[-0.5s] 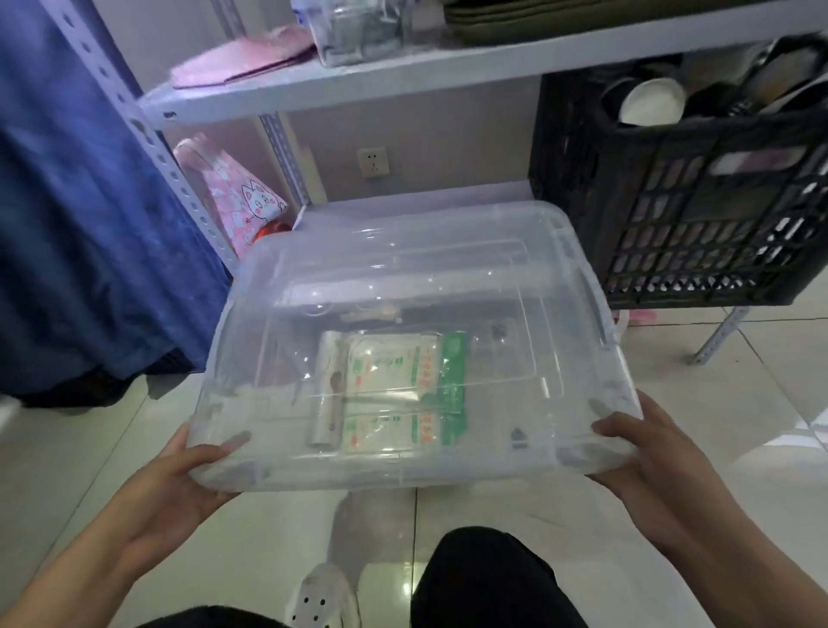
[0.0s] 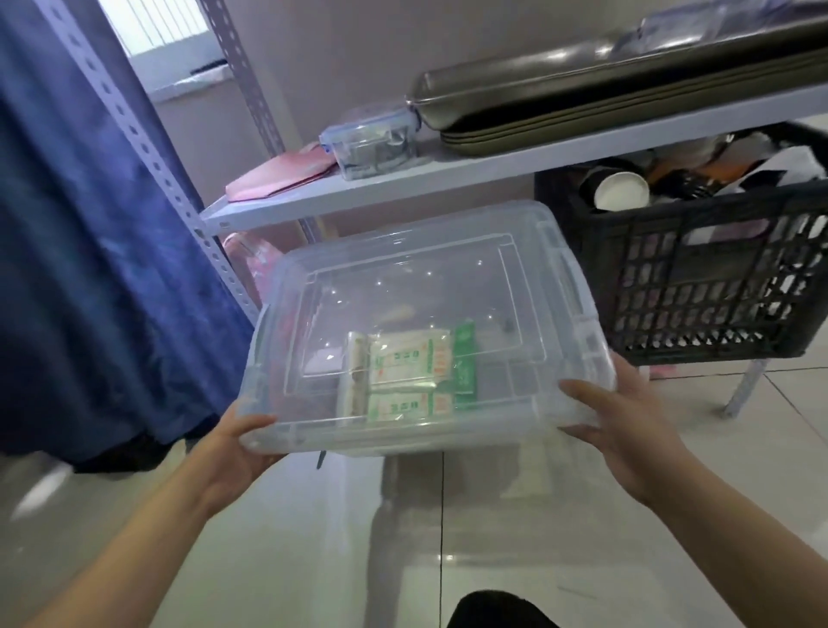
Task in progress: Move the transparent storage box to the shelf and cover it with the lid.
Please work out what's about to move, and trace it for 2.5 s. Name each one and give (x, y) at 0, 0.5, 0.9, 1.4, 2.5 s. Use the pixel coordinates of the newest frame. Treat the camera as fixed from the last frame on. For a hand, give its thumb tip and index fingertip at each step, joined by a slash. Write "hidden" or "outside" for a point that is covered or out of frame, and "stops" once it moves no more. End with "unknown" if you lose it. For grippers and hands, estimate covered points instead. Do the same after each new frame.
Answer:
large transparent lidded storage box: (424, 337) (421, 346) (419, 310) (406, 275) (401, 266)
left hand: (279, 420)/(283, 391) (298, 480)/(265, 373) (323, 408)/(304, 364) (326, 326)/(304, 272) (361, 316)/(342, 249)
right hand: (557, 383)/(574, 340) (523, 453)/(527, 394) (507, 392)/(507, 342) (451, 316)/(462, 253) (463, 302)/(458, 229)

